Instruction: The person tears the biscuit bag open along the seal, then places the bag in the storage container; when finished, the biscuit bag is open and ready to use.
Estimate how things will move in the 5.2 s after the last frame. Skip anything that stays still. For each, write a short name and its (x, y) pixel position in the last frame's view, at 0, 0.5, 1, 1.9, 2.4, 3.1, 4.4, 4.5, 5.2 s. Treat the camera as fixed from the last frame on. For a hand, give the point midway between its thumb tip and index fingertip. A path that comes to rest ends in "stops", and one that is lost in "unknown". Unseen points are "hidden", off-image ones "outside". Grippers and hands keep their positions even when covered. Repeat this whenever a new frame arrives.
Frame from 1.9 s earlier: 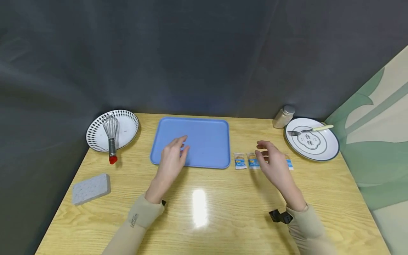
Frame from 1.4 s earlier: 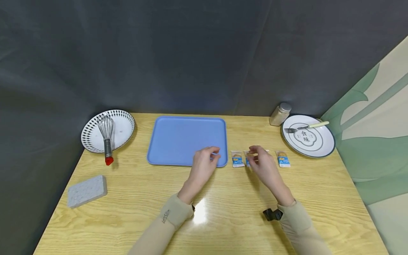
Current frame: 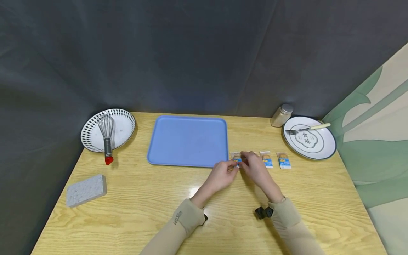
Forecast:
small blue and clear biscuit packet: (237, 159) (237, 160) (230, 157) (224, 163) (220, 167) (219, 163) (218, 161) (218, 160) (216, 158)
left hand: (243, 166) (240, 164) (228, 149) (229, 153) (229, 157) (229, 154) (226, 150) stops
right hand: (245, 158) (245, 156) (240, 155) (232, 165) (230, 158) (230, 155) (227, 155) (226, 155) (224, 161)

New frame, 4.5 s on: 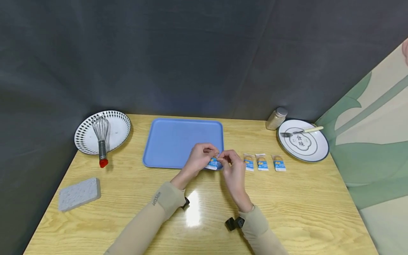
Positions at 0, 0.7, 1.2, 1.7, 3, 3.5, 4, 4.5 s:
left hand: (223, 152) (221, 151) (220, 152) (218, 152) (209, 159) (209, 160) (209, 153) (230, 151)
right hand: (223, 158) (220, 163) (219, 167) (221, 162) (221, 156) (221, 156) (238, 147) (258, 152)

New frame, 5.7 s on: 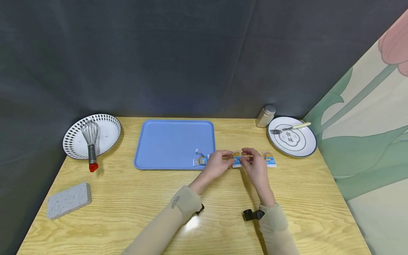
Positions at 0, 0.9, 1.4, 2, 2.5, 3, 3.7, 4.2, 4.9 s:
small blue and clear biscuit packet: (237, 159) (221, 168) (216, 166) (214, 165) (211, 165) (211, 165) (209, 163) (208, 156) (204, 153)
left hand: (239, 156) (227, 159) (226, 156) (226, 156) (223, 157) (222, 157) (220, 156) (215, 149) (211, 145)
right hand: (246, 154) (230, 160) (228, 161) (227, 159) (224, 159) (222, 158) (221, 157) (215, 159) (213, 161)

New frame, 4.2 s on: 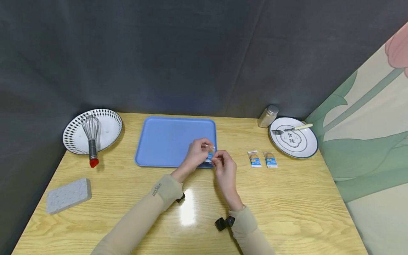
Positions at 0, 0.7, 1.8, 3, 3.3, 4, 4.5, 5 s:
small blue and clear biscuit packet: (210, 154) (206, 151) (203, 143) stops
small blue and clear biscuit packet: (254, 159) (254, 159) (254, 159) (254, 159) (254, 159) (254, 159) (253, 159) (245, 159)
left hand: (217, 148) (213, 143) (201, 141) (203, 137) (225, 138) (252, 155) (255, 157) (245, 154)
right hand: (217, 158) (215, 160) (215, 139) (231, 135) (252, 140) (265, 156) (264, 156) (253, 157)

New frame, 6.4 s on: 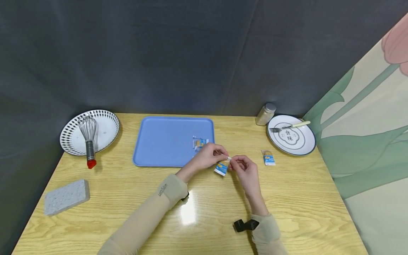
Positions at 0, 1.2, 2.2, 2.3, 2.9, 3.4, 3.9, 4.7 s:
small blue and clear biscuit packet: (223, 166) (219, 165) (222, 161) (223, 161) (221, 160) (219, 158) (215, 157) (194, 144)
left hand: (233, 157) (232, 156) (232, 152) (232, 152) (229, 151) (227, 149) (224, 148) (192, 138)
right hand: (235, 160) (232, 158) (233, 156) (233, 156) (229, 160) (226, 164) (225, 163) (205, 141)

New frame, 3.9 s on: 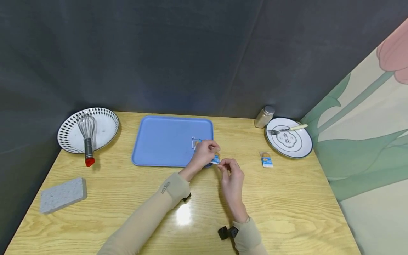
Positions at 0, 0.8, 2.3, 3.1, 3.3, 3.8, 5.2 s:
small blue and clear biscuit packet: (215, 157) (194, 143) (180, 143) stops
left hand: (224, 149) (191, 138) (178, 142) (206, 134) (222, 139) (248, 152) (265, 160)
right hand: (224, 164) (205, 142) (191, 140) (226, 133) (239, 138) (267, 152) (271, 156)

